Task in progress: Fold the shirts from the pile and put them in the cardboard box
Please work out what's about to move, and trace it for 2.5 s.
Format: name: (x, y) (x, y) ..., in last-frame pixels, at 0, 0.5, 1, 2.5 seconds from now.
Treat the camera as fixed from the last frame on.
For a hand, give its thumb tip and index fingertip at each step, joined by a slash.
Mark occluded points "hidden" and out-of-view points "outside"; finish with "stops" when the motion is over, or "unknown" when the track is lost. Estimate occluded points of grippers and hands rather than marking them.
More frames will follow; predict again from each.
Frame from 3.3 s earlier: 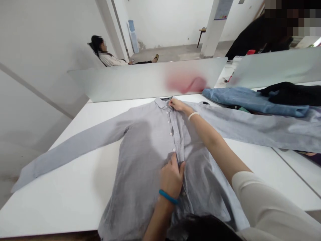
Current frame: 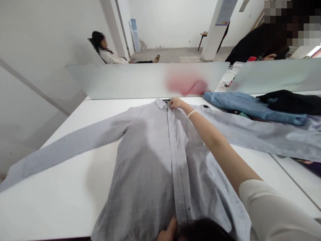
right hand: (170, 107)/(169, 107) (168, 105)/(167, 101) (163, 122)/(165, 114) (249, 240)/(241, 239)

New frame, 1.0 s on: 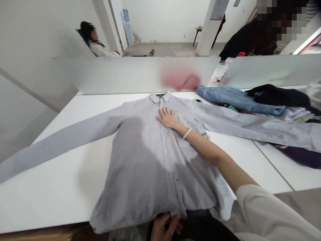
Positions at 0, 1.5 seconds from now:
left hand: (180, 215)/(184, 224) (177, 201)/(171, 177)
right hand: (157, 116)/(160, 109) (231, 214)/(225, 214)

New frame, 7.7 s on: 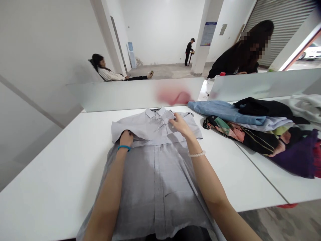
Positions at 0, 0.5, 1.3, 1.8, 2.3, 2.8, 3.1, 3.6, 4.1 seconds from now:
left hand: (131, 133)/(130, 130) (132, 135)/(130, 130) (126, 127)/(124, 131) (139, 133)/(135, 129) (143, 133)/(140, 128) (113, 143)/(114, 139) (121, 146)/(118, 141) (118, 142)/(118, 140) unknown
right hand: (171, 120)/(170, 119) (177, 120)/(176, 121) (186, 127)/(188, 124) (170, 129)/(170, 124) (168, 130)/(169, 123) unknown

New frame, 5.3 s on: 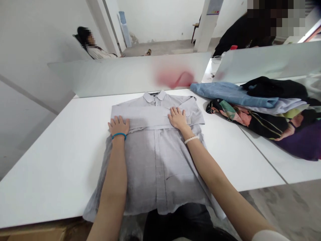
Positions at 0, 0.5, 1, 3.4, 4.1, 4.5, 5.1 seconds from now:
light gray button-up shirt: (156, 147) (158, 146) (157, 152) (158, 129) (159, 130) (159, 131) (159, 133)
left hand: (128, 119)/(120, 116) (118, 142)/(115, 131) unknown
right hand: (169, 114)/(171, 108) (173, 111)/(171, 107) (232, 187)/(225, 195) (176, 119)/(174, 113) (190, 127)/(192, 118) (183, 141)/(181, 129) unknown

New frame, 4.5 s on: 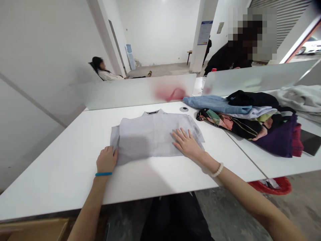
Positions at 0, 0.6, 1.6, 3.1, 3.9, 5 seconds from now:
light gray button-up shirt: (155, 137) (156, 139) (169, 150) (159, 152) (156, 155) (156, 151)
left hand: (116, 149)/(114, 150) (110, 157)/(108, 169) (110, 179)/(110, 183) (134, 173)/(130, 160) (160, 149)/(161, 142) (149, 133)/(148, 127)

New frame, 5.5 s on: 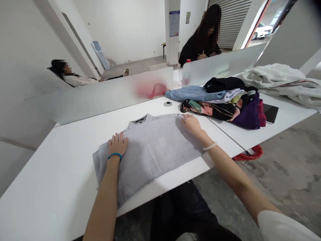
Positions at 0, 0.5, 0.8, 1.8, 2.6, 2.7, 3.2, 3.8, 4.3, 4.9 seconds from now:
light gray button-up shirt: (148, 149) (150, 150) (150, 152) (153, 151) (128, 163) (126, 163) (129, 164) (130, 166) (132, 167) (132, 168)
left hand: (126, 138)/(121, 133) (134, 137)/(131, 133) (167, 125)/(167, 122) (176, 104)/(174, 103) (97, 155)/(100, 153) (94, 155)/(98, 153) (135, 124)/(136, 120) (139, 120)/(135, 122) (139, 126)/(137, 126) (139, 122)/(136, 121)
right hand: (182, 121)/(183, 118) (199, 148)/(206, 154) (200, 147)/(203, 150) (190, 154)/(188, 142) (111, 223)/(106, 213) (116, 221)/(106, 217) (157, 176)/(148, 161) (162, 176)/(146, 172) (160, 178)/(146, 174) (162, 180)/(149, 176)

